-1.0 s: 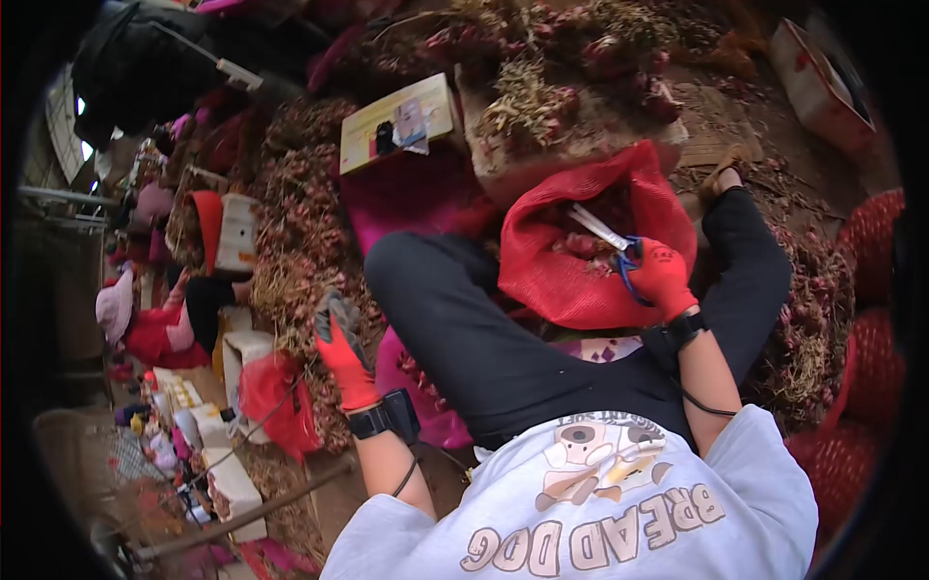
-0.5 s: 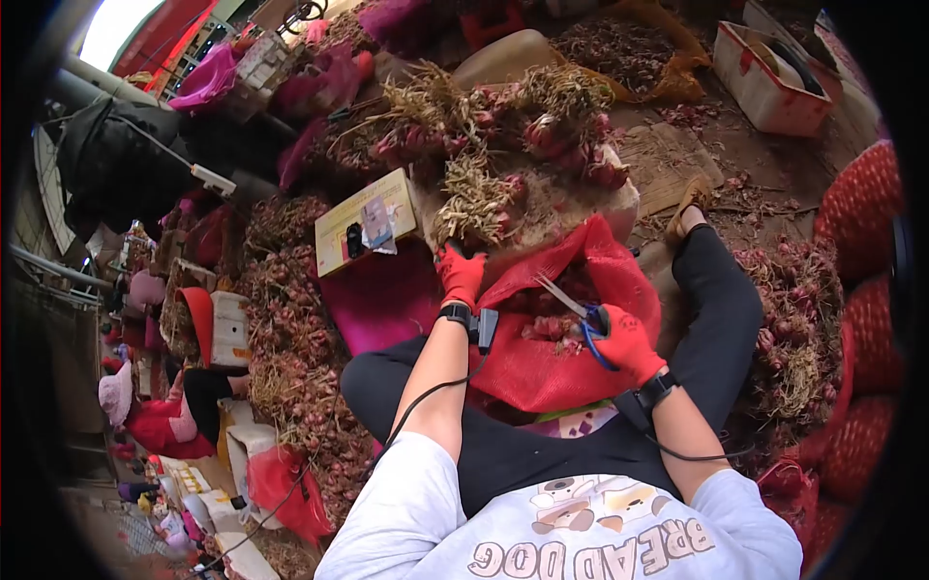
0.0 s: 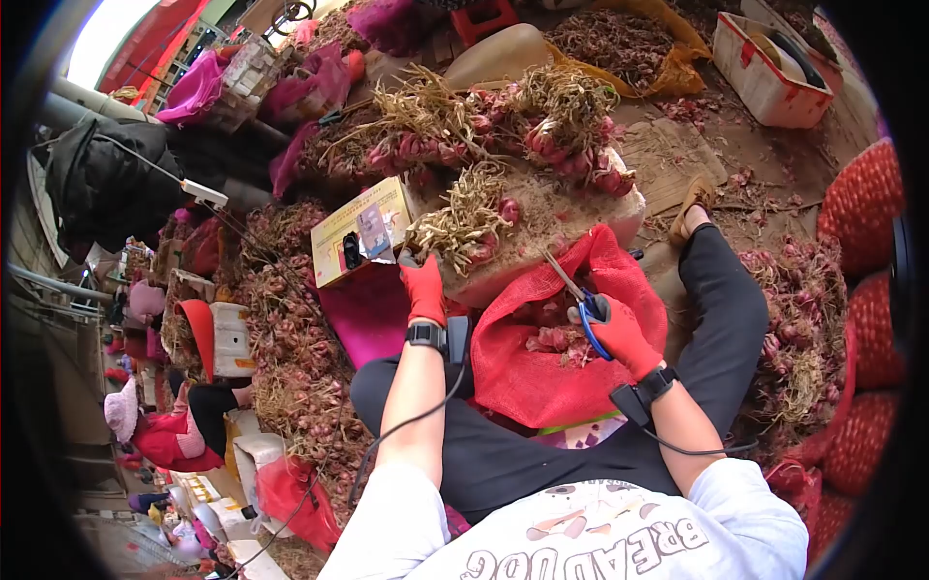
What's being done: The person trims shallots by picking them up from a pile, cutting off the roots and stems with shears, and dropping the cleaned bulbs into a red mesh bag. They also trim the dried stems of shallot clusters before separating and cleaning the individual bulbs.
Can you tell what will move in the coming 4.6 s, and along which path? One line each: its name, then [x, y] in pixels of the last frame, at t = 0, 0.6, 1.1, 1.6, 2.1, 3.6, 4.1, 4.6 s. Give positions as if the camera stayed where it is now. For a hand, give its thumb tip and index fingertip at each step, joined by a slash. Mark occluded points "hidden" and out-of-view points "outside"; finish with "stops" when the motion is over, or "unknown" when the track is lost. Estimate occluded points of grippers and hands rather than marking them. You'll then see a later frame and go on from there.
blue-handled scissors: [581, 297] [608, 283] [549, 319] [473, 284] [576, 307] [595, 334] stops
single shallot bulb: hidden hidden [424, 242] [416, 274] [537, 338] [542, 332] [571, 367] [563, 373]
left hand: [429, 250]/[405, 244] [513, 205]/[505, 194] [413, 230]/[415, 237] [400, 262]/[415, 266] [542, 358]/[527, 312] [540, 362]/[540, 333] [550, 359]/[553, 346] [547, 359]/[544, 349]
right hand: [571, 316]/[588, 318] [602, 301]/[609, 300] [551, 325]/[544, 348] [468, 290]/[471, 311] [554, 337]/[557, 327] [581, 358]/[579, 344] [576, 372]/[570, 352] [569, 363]/[565, 359]

